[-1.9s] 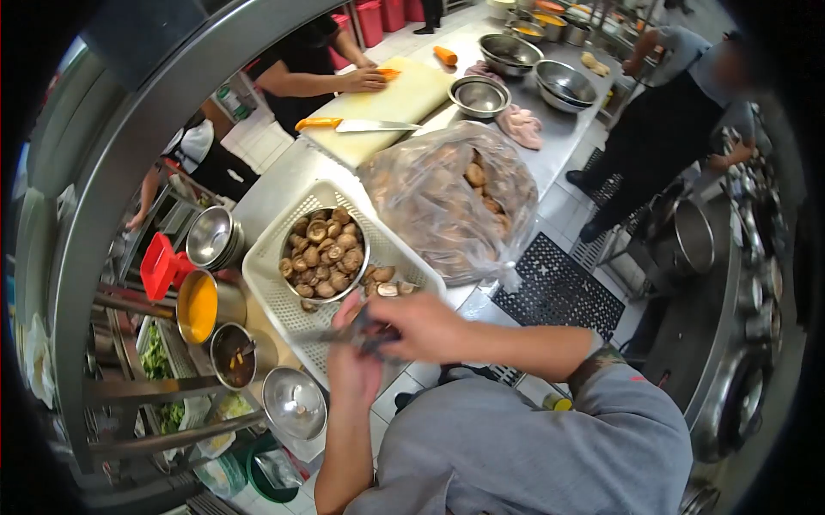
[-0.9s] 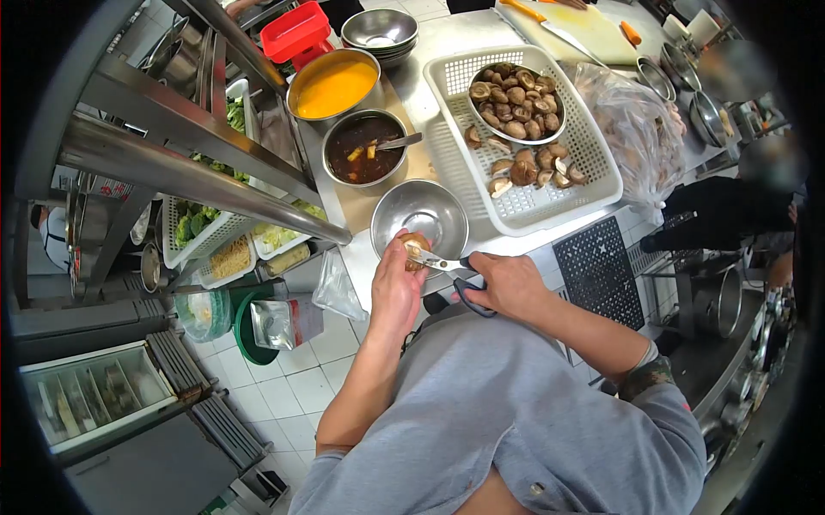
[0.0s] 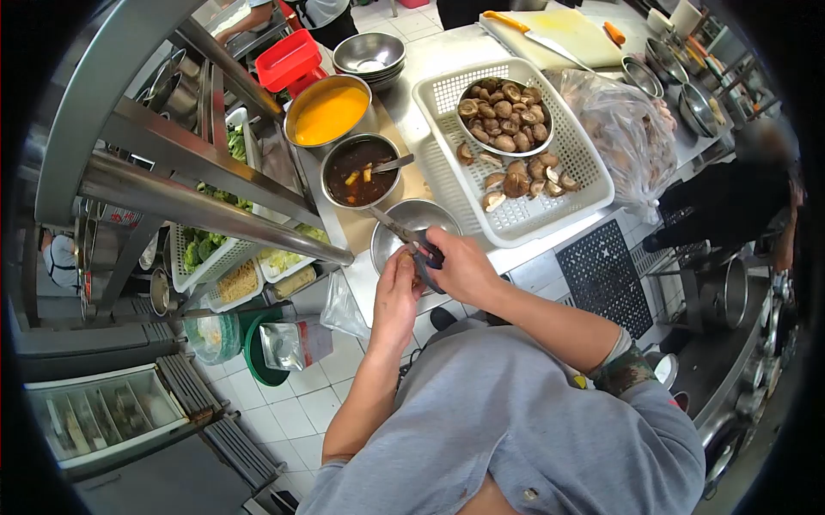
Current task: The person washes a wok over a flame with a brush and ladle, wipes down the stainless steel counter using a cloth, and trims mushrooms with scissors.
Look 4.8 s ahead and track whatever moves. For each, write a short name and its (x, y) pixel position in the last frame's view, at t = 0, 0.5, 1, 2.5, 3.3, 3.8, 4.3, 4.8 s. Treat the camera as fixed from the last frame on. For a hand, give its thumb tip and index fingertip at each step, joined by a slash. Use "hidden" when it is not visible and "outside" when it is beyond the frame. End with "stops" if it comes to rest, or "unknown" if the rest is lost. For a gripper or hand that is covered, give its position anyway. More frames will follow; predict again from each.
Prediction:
dark-handled kitchen scissors: (412, 242) (387, 250) (409, 235) (547, 258) (651, 142) (647, 120) (569, 171) (461, 271)
brown shiitake mushroom: (397, 265) (386, 264) (357, 275) (518, 208) (534, 181) (547, 185) hidden hidden
brown shiitake mushroom: hidden hidden hidden hidden hidden hidden (533, 220) (399, 255)
left hand: (401, 257)/(415, 247) (372, 269)/(378, 248) (339, 278)/(345, 260) (507, 205)/(503, 196) (545, 193)/(522, 171) (551, 205)/(537, 185) (527, 213)/(532, 199) (380, 261)/(385, 247)
right hand: (425, 264)/(436, 252) (401, 269)/(406, 255) (422, 253)/(430, 243) (541, 281)/(554, 281) (643, 148)/(649, 147) (647, 129)/(655, 126) (561, 201)/(554, 198) (471, 303)/(489, 266)

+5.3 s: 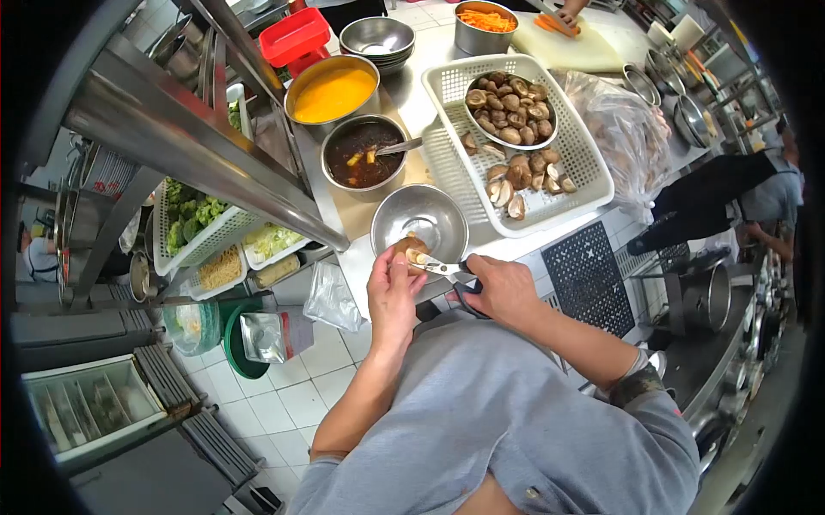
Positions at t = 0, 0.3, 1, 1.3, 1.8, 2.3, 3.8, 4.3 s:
dark-handled kitchen scissors: (451, 272) (462, 284) (501, 261) (536, 249) (600, 182) (664, 155) (668, 148) (690, 126)
brown shiitake mushroom: (410, 254) (406, 254) (453, 230) (493, 211) (568, 228) (552, 186) hidden hidden
left hand: (398, 255)/(402, 247) (393, 251)/(399, 245) (447, 233)/(442, 215) (490, 209)/(486, 193) (577, 215)/(574, 204) (537, 194)/(523, 167) (669, 174)/(673, 151) (696, 288)/(712, 269)
right hand: (451, 299)/(476, 274) (454, 302)/(474, 298) (497, 294)/(510, 282) (537, 278)/(549, 275) (592, 215)/(594, 204) (660, 166)/(664, 162) (660, 156)/(662, 162) (676, 113)/(676, 121)

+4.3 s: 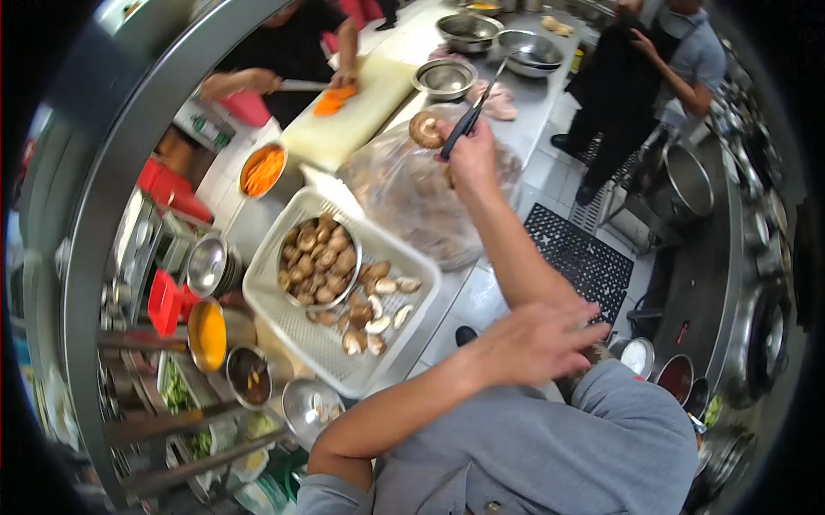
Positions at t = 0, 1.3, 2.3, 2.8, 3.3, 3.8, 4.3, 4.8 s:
dark-handled kitchen scissors: (472, 115) (332, 437) (340, 435) (336, 444) (339, 431) (392, 394) (363, 305) (476, 131)
brown shiitake mushroom: (427, 129) (303, 437) (306, 432) (295, 434) (297, 426) (307, 403) (359, 376) (346, 329)
left hand: (568, 352)/(589, 307) (298, 445)/(292, 430) (299, 437)/(296, 424) (286, 440)/(284, 426) (288, 433)/(286, 416) (298, 411)/(299, 394) (350, 371)/(356, 356) (361, 344)/(348, 329)
right hand: (439, 123)/(452, 128) (348, 452)/(350, 433) (343, 453)/(361, 435) (332, 466)/(353, 448) (336, 455)/(360, 434) (380, 413)/(397, 398) (365, 344)/(377, 327) (455, 156)/(465, 150)

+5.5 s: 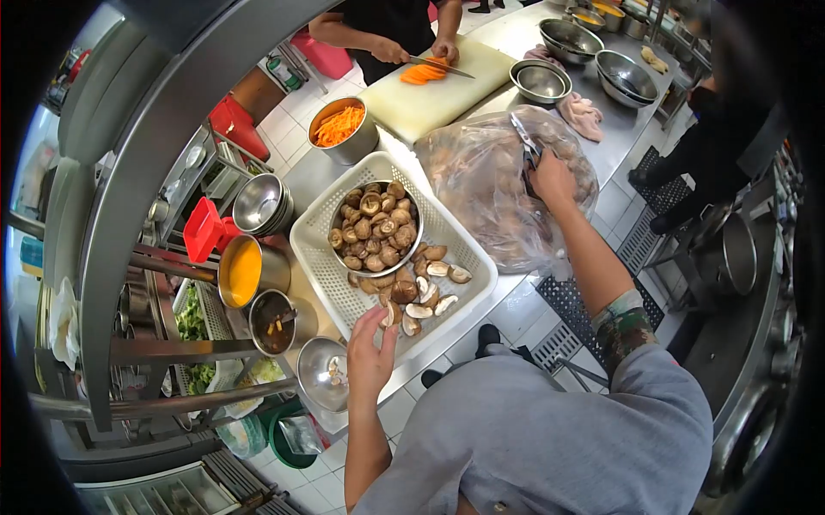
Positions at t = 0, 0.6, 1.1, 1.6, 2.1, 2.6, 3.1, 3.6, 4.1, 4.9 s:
dark-handled kitchen scissors: (530, 148) (379, 339) (340, 396) (338, 402) (355, 409) (349, 407) (351, 402) (377, 386) (421, 313) (432, 268)
brown shiitake mushroom: hidden (370, 332) (296, 391) (310, 395) (318, 392) (298, 391) (311, 387) (323, 368) (375, 342) (408, 327)
left hand: (394, 329)/(384, 314) (342, 350)/(359, 327) (290, 400)/(284, 374) (304, 403)/(302, 382) (309, 396)/(311, 380) (287, 397)/(288, 383) (302, 394)/(302, 379) (311, 377)/(312, 360) (359, 345)/(363, 328) (394, 330)/(401, 313)
right hand: (531, 166)/(545, 162) (402, 354)/(394, 335) (353, 421)/(358, 392) (347, 426)/(358, 399) (352, 423)/(368, 420) (346, 435)/(364, 415) (348, 434)/(364, 406) (373, 410)/(387, 396) (401, 354)/(416, 337) (419, 306)/(432, 296)

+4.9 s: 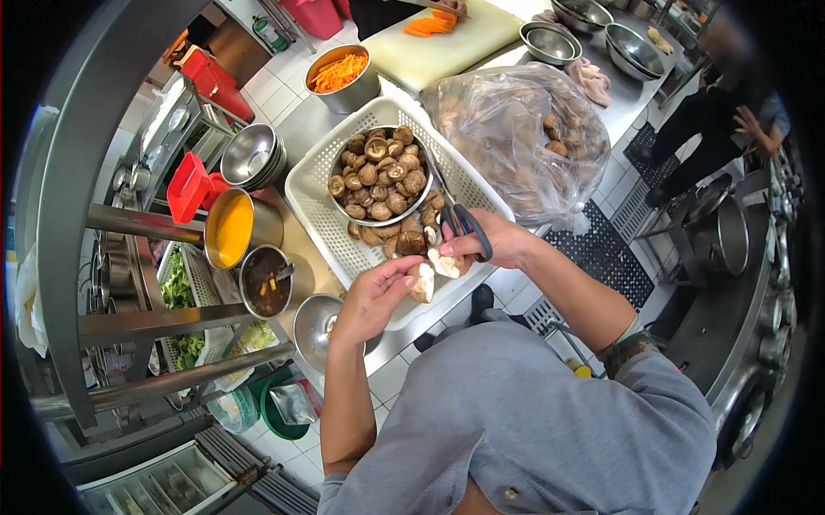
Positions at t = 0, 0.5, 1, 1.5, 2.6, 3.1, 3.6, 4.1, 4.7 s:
dark-handled kitchen scissors: (454, 211) (569, 125) (601, 111) (371, 302) (351, 366) (359, 376) (385, 378) (430, 266) (583, 116)
brown shiitake mushroom: hidden hidden hidden (334, 319) (318, 363) (312, 363) (315, 362) (385, 341) hidden
left hand: (410, 280)/(416, 262) (360, 286)/(346, 266) (377, 295)/(367, 275) (326, 327)/(332, 311) (306, 365)/(318, 357) (301, 368)/(305, 352) (301, 363)/(306, 346) (377, 338)/(382, 313) (374, 286)/(361, 270)
right hand: (441, 251)/(452, 242) (567, 143)/(574, 133) (575, 123)/(580, 129) (372, 340)/(391, 311) (353, 388)/(375, 375) (353, 405)/(375, 382) (383, 401)/(406, 388) (412, 310)/(428, 297) (567, 131)/(574, 129)

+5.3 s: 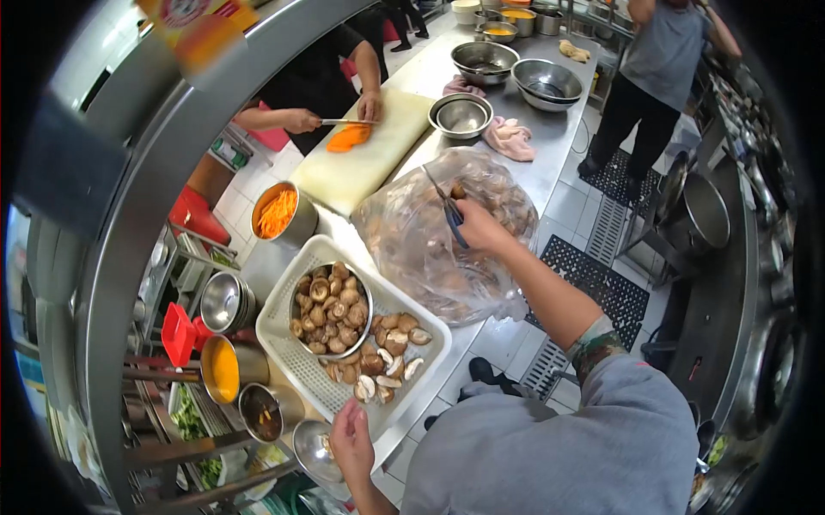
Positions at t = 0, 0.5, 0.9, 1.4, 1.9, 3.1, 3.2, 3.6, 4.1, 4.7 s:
dark-handled kitchen scissors: (447, 206) (451, 211) (432, 296) (344, 449) (338, 474) (348, 473) (354, 480) (343, 485) (343, 484) (312, 444)
brown shiitake mushroom: hidden hidden (400, 307) (301, 459) (312, 474) (306, 475) (301, 473) (308, 476) (302, 477) (317, 470)
left hand: (360, 414)/(351, 401) (370, 404)/(362, 391) (361, 389)/(364, 369) (298, 466)/(290, 447) (304, 480)/(303, 462) (296, 479)/(299, 467) (292, 479)/(294, 466) (300, 482)/(299, 468) (294, 485)/(293, 471) (310, 472)/(311, 456)
right hand: (450, 223)/(456, 220) (457, 229)/(466, 222) (423, 309)/(429, 285) (363, 466)/(357, 439) (350, 488)/(350, 469) (350, 493)/(366, 474) (353, 500)/(369, 482) (342, 505)/(362, 489) (347, 503)/(367, 490) (315, 469)/(322, 455)

